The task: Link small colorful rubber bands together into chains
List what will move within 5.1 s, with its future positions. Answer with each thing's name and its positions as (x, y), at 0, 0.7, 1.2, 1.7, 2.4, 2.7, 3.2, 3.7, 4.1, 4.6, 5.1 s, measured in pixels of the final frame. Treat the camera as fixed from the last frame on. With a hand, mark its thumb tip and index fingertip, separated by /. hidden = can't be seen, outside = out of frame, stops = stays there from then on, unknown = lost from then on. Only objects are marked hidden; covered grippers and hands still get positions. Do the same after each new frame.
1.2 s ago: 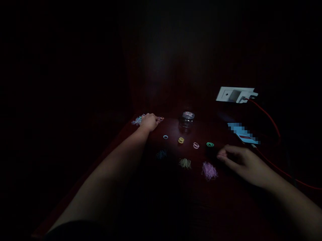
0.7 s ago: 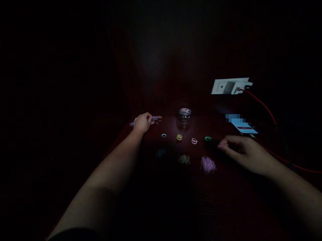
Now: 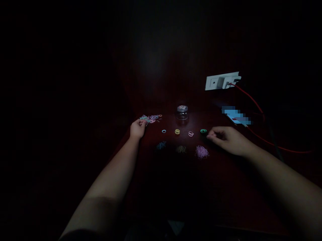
small pink rubber band: hidden hidden (147, 123) (195, 129) (202, 133) (202, 135) stops
left hand: (146, 121)/(146, 123) (144, 124)/(145, 121) (147, 124)/(148, 122) (196, 129)/(195, 125) (200, 135)/(199, 131) (199, 136)/(199, 135) (201, 137)/(200, 137) (199, 136)/(199, 136) (200, 138)/(199, 140) stops
right hand: (207, 137)/(211, 141) (207, 138)/(210, 141) (205, 137)/(209, 141) (201, 140)/(201, 133) (205, 136)/(203, 136) (205, 136)/(204, 137) (205, 137)/(204, 138) (206, 135)/(205, 137) (206, 137)/(205, 138) (204, 140)/(203, 140) (206, 136)/(207, 138)

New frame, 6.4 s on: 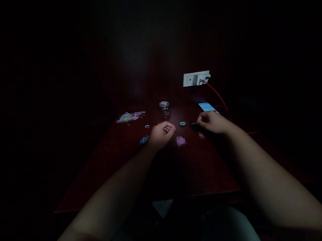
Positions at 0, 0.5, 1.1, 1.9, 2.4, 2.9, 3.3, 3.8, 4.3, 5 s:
left hand: (175, 128)/(174, 129) (175, 129)/(175, 129) (175, 129)/(176, 129) (175, 129)/(175, 130) (175, 130)/(175, 130) (176, 130)/(175, 130) (176, 130)/(176, 130) (124, 125)/(127, 121) (128, 125)/(128, 126) (175, 122)/(174, 120)
right hand: (198, 124)/(198, 125) (203, 132)/(205, 131) (202, 135)/(205, 134) (204, 131)/(206, 133) (201, 130)/(205, 134) (195, 130)/(201, 131) (198, 135)/(200, 133) (191, 124)/(192, 124) (185, 126)/(185, 124) (181, 129)/(179, 122)

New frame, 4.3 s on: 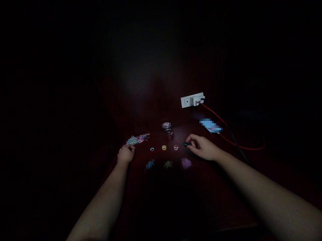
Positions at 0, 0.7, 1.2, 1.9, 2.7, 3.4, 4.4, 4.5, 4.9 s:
small pink rubber band: hidden (179, 142) (181, 148) (181, 147) (181, 148) stops
left hand: (134, 149)/(134, 149) (177, 145)/(176, 143) (180, 150)/(177, 146) (178, 149)/(177, 146) (178, 149)/(175, 148) (179, 150)/(176, 150) (181, 153)/(179, 149) stops
right hand: (188, 147)/(187, 145) (183, 151)/(181, 145) (183, 150)/(182, 148) (184, 148)/(185, 148) (184, 150)/(185, 150) stops

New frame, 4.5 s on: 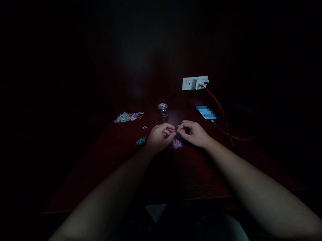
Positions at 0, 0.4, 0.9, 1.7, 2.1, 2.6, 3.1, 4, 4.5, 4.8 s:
left hand: (175, 133)/(175, 129) (174, 132)/(175, 131) (174, 132)/(176, 131) (174, 131)/(174, 133) (174, 132)/(174, 134) (174, 133)/(174, 134) (174, 134)/(174, 134) (172, 134)/(173, 133) (173, 134)/(174, 135) (174, 136)/(174, 137)

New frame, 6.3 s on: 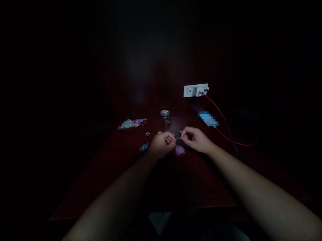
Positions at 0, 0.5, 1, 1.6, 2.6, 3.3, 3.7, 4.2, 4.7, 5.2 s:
small pink rubber band: (178, 139) (190, 131) (203, 139) hidden hidden hidden hidden hidden hidden hidden
right hand: (181, 139)/(183, 139) (194, 133)/(194, 134) (207, 142)/(209, 140) (203, 133)/(206, 140) (197, 144)/(199, 142) (198, 134)/(200, 139) (197, 142)/(200, 143) (197, 143)/(200, 143) (197, 143)/(200, 143) (197, 139)/(200, 142)

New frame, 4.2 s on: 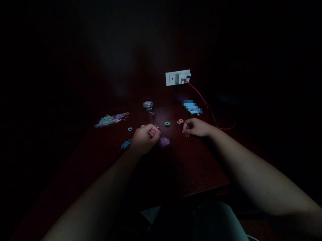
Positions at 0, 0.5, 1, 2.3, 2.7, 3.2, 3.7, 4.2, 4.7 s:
small blue rubber band: hidden hidden hidden hidden (148, 124) (151, 132) stops
left hand: (160, 132)/(159, 134) (160, 132)/(159, 134) (156, 130)/(155, 132) (122, 116)/(122, 117) (146, 126)/(147, 127) (151, 133)/(151, 134) stops
right hand: (182, 132)/(185, 132) (182, 132)/(185, 132) (181, 129)/(185, 131) (184, 124)/(185, 126) (152, 128)/(150, 123) (152, 134)/(152, 135) (155, 132)/(155, 134) stops

